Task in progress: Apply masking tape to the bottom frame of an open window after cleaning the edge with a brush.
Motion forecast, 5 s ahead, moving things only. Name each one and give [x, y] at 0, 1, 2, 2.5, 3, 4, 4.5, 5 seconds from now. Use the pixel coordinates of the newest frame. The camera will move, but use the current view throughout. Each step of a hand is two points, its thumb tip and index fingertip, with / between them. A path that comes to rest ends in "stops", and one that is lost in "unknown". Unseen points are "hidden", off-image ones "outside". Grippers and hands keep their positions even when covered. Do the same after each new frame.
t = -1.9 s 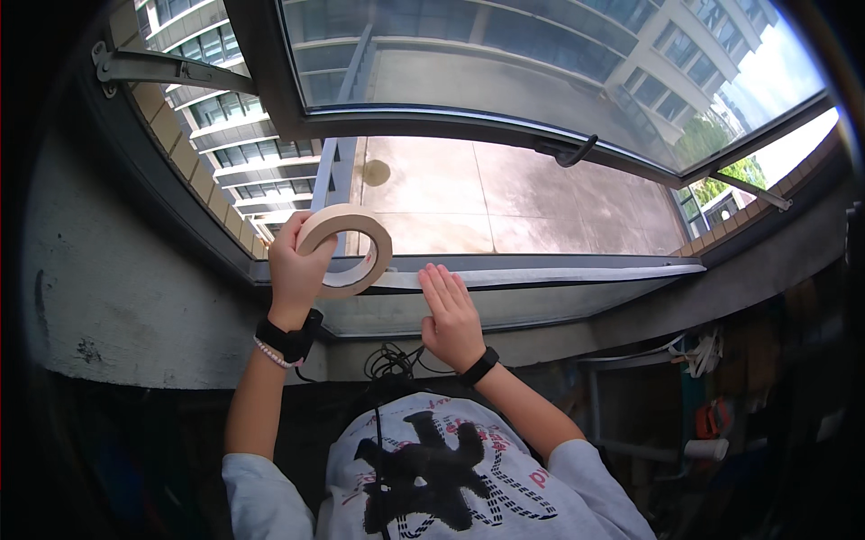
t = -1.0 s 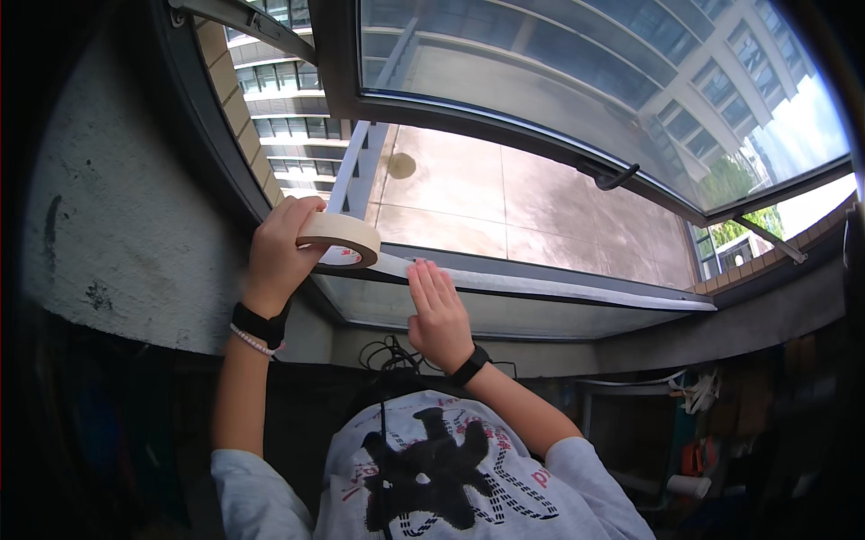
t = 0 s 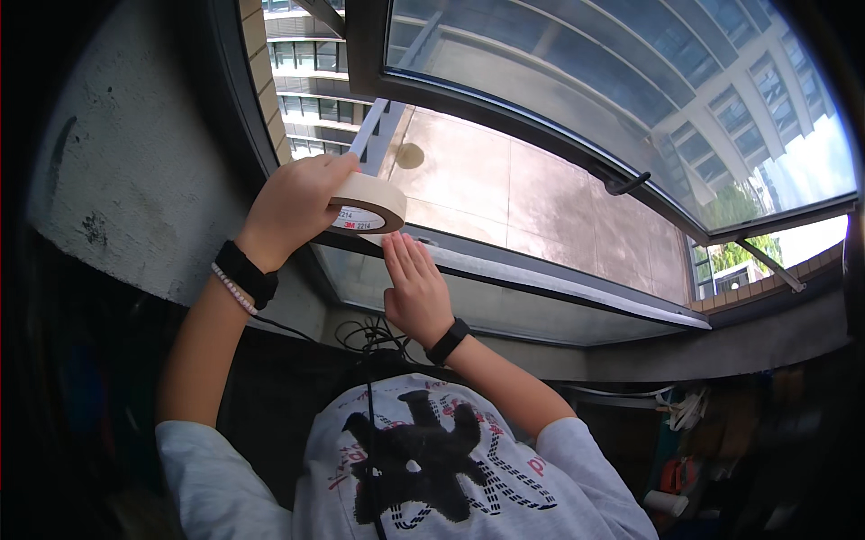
beige masking tape roll: [365, 205] [344, 196] [353, 213] [308, 207] [340, 203] [441, 212] [433, 249] [440, 245]
left hand: [340, 194]/[348, 168] [347, 183]/[345, 150] [342, 205]/[354, 184] [373, 286]/[362, 250] [383, 279]/[359, 234] [373, 269]/[358, 239] [375, 269]/[356, 238] [379, 244]/[381, 226]
right hand: [398, 288]/[392, 237] [337, 283]/[337, 225] [368, 232]/[375, 200] [327, 210]/[323, 188] [349, 208]/[347, 194] [504, 179]/[478, 213] [408, 289]/[427, 255] [387, 261]/[392, 229]

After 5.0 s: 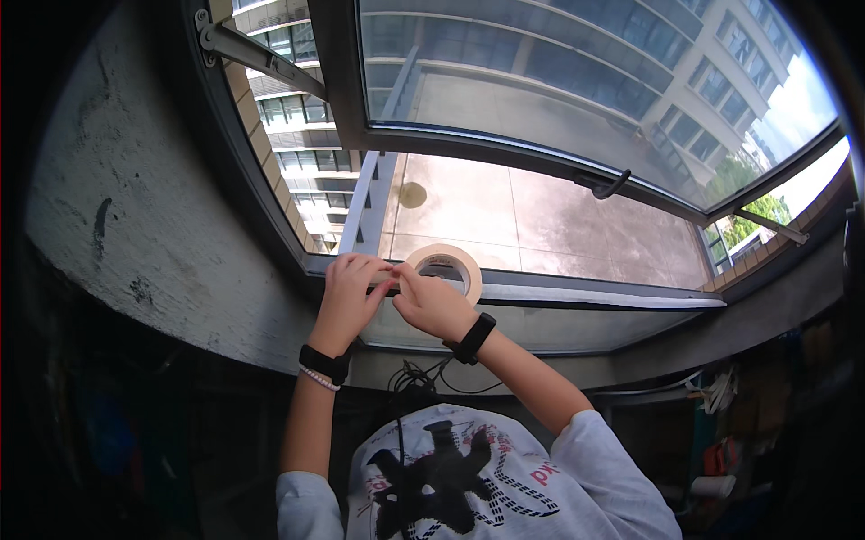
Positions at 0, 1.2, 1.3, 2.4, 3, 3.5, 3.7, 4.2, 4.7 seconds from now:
left hand: [388, 284]/[387, 267] [350, 273]/[350, 270] [333, 268]/[336, 264] [367, 283]/[337, 255] [336, 273]/[329, 275] [326, 269]/[322, 274] [331, 272]/[323, 274] [332, 292]/[321, 276] [347, 298]/[337, 266]
right hand: [398, 298]/[398, 269] [390, 260]/[395, 260] [388, 260]/[396, 256] [377, 283]/[392, 263] [381, 284]/[392, 262] [379, 282]/[392, 261] [379, 283]/[391, 262] [379, 282]/[392, 262] [374, 277]/[391, 261]

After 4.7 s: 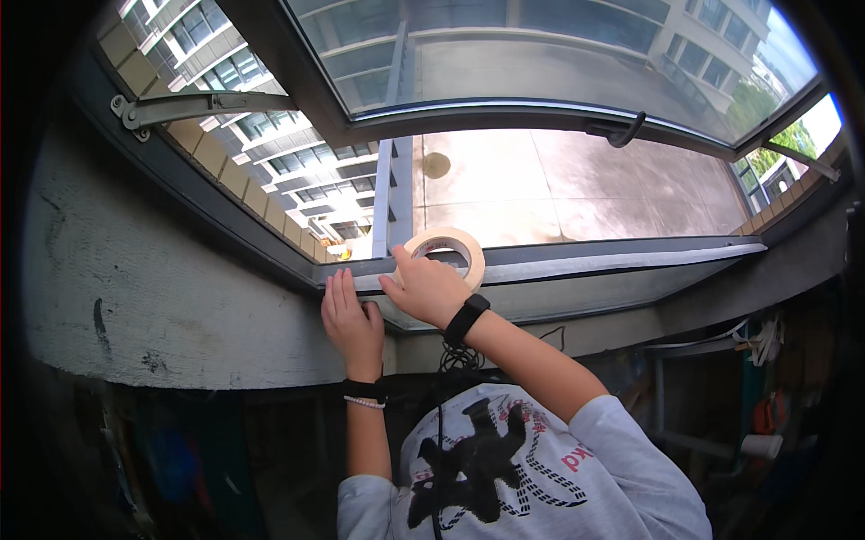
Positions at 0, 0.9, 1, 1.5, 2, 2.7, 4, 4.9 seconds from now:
beige masking tape roll: [443, 263] [491, 298] [515, 322] [533, 362] [515, 357] [532, 360] [522, 352] [548, 391]
left hand: [366, 301]/[349, 271] [352, 294]/[346, 275] [353, 291]/[348, 274] [346, 286]/[347, 279] [341, 300]/[345, 277] [352, 284]/[351, 279] [418, 285]/[411, 274] [491, 278]/[491, 273]
right hand: [385, 278]/[402, 257] [488, 329]/[476, 284] [532, 342]/[511, 300] [567, 356]/[539, 332] [529, 364]/[517, 329] [565, 361]/[536, 331] [542, 355]/[526, 323] [567, 396]/[562, 368]

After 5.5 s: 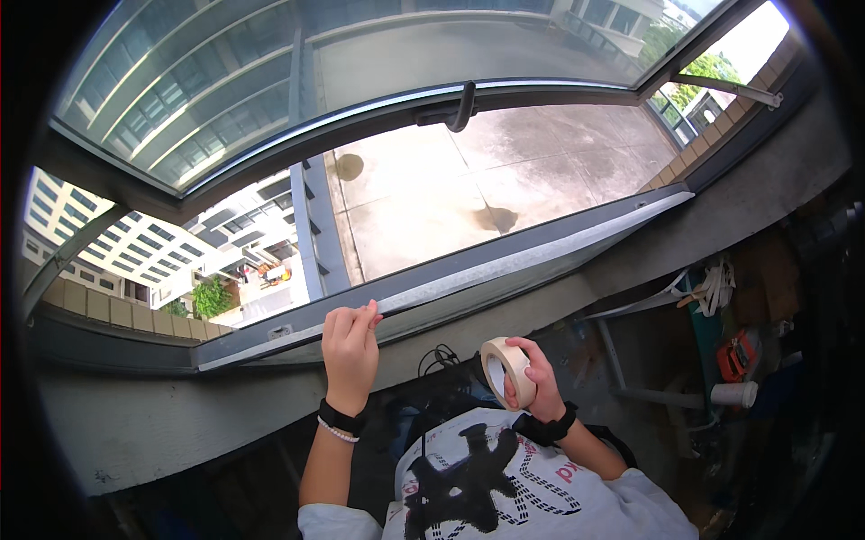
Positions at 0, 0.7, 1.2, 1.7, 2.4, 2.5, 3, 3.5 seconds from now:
beige masking tape roll: [507, 373] [572, 351] [564, 373] [573, 383] [568, 390] [574, 393] [579, 414] [609, 374]
left hand: [373, 317]/[373, 307] [360, 320]/[354, 310] [377, 311]/[374, 302] [422, 292]/[422, 286] [461, 286]/[459, 272] [481, 285]/[480, 273] [509, 262]/[506, 257] [554, 247]/[550, 245]
right hand: [526, 368]/[508, 342] [599, 342]/[577, 319] [591, 369]/[571, 341] [599, 378]/[583, 352] [593, 384]/[578, 359] [599, 389]/[585, 363] [604, 414]/[599, 388] [632, 375]/[625, 349]

